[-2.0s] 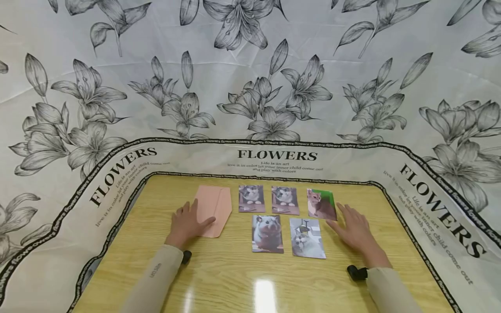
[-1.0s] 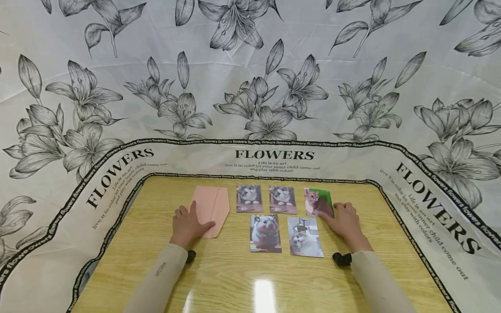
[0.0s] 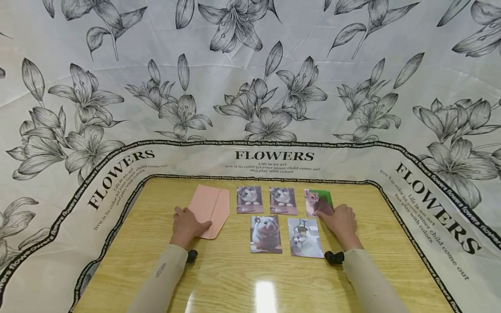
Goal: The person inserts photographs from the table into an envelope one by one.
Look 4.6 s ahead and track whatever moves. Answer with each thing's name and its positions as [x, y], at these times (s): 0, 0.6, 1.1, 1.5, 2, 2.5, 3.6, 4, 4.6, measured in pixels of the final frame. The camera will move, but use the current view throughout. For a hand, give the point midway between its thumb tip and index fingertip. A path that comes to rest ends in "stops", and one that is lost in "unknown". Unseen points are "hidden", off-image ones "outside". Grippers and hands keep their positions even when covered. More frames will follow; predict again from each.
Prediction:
kitten photo with green background: [319, 203] [318, 205] [312, 193] [292, 192] [272, 191] [251, 191] [233, 194] [229, 195] [226, 196]
left hand: [206, 215] [212, 210] stops
right hand: [335, 213] [340, 210] [331, 200] [312, 199] [292, 197] [271, 196] [251, 198] [246, 198] [237, 200]

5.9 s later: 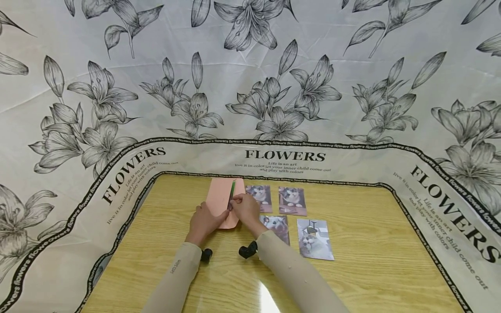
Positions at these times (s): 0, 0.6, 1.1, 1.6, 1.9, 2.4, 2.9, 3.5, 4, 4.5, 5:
hamster photo: [293, 201] [293, 201] [293, 201] [293, 201] [293, 201] [293, 201] [293, 201] [293, 201] [292, 202] [290, 193] [272, 192]
right hand: [239, 199] [249, 198] [269, 196] [292, 198] [303, 201] [311, 206] [308, 208] [307, 208] [312, 204] [308, 200] [291, 200]

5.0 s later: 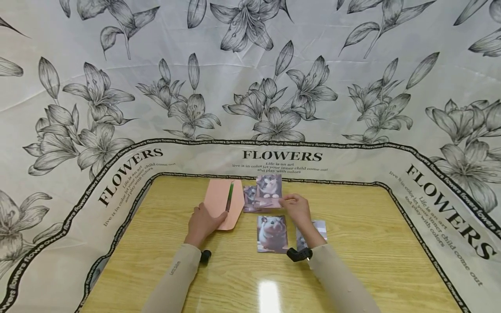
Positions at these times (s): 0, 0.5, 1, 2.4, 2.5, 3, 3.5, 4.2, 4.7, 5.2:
hamster photo: [268, 191] [253, 193] [242, 195] [234, 196] [233, 196] [230, 195] stops
right hand: [289, 200] [272, 201] [262, 203] [246, 202] [245, 202] [242, 202] [240, 200] [240, 200] [256, 198] [272, 201]

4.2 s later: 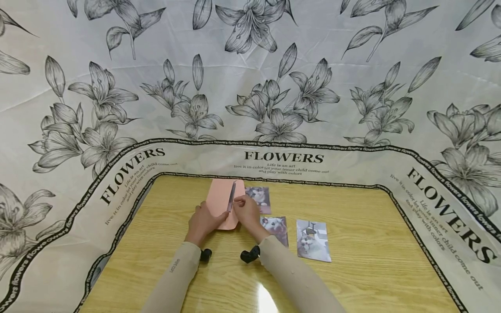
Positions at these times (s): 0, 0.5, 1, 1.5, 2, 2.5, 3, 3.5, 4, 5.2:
hamster photo: [259, 198] [259, 198] [259, 198] [259, 198] [257, 200] [257, 199] [256, 199] [261, 192] [262, 186] [244, 195]
right hand: [242, 201] [258, 199] [273, 202] [272, 206] [271, 208] [271, 206] [275, 202] [279, 197] [280, 193] [263, 202]

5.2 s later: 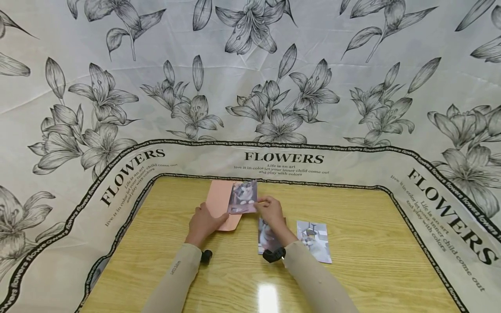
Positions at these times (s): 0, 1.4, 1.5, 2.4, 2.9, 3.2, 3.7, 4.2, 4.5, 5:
hamster photo: [243, 197] [239, 196] [238, 196] [235, 197] stops
right hand: [263, 202] [254, 200] [253, 200] [245, 201] [241, 201] [239, 201] [241, 200] [255, 201] [267, 205] [289, 210]

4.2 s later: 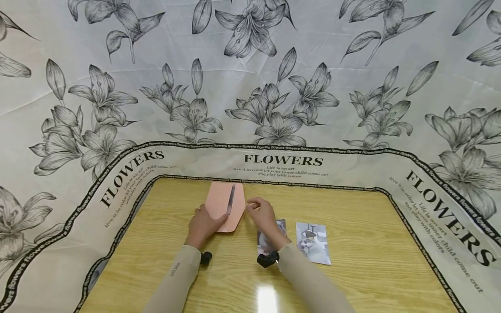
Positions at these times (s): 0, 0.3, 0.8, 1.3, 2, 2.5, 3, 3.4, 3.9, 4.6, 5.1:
white cat photo: [313, 243] [313, 243] [313, 243] [313, 243] [313, 243] [313, 243] [313, 243] [313, 243] [312, 234] [292, 214] [275, 205]
right hand: [255, 203] [266, 207] [288, 212] [312, 223] [329, 242] [329, 248] [329, 248] [331, 244] [330, 233] [311, 214] [293, 205]

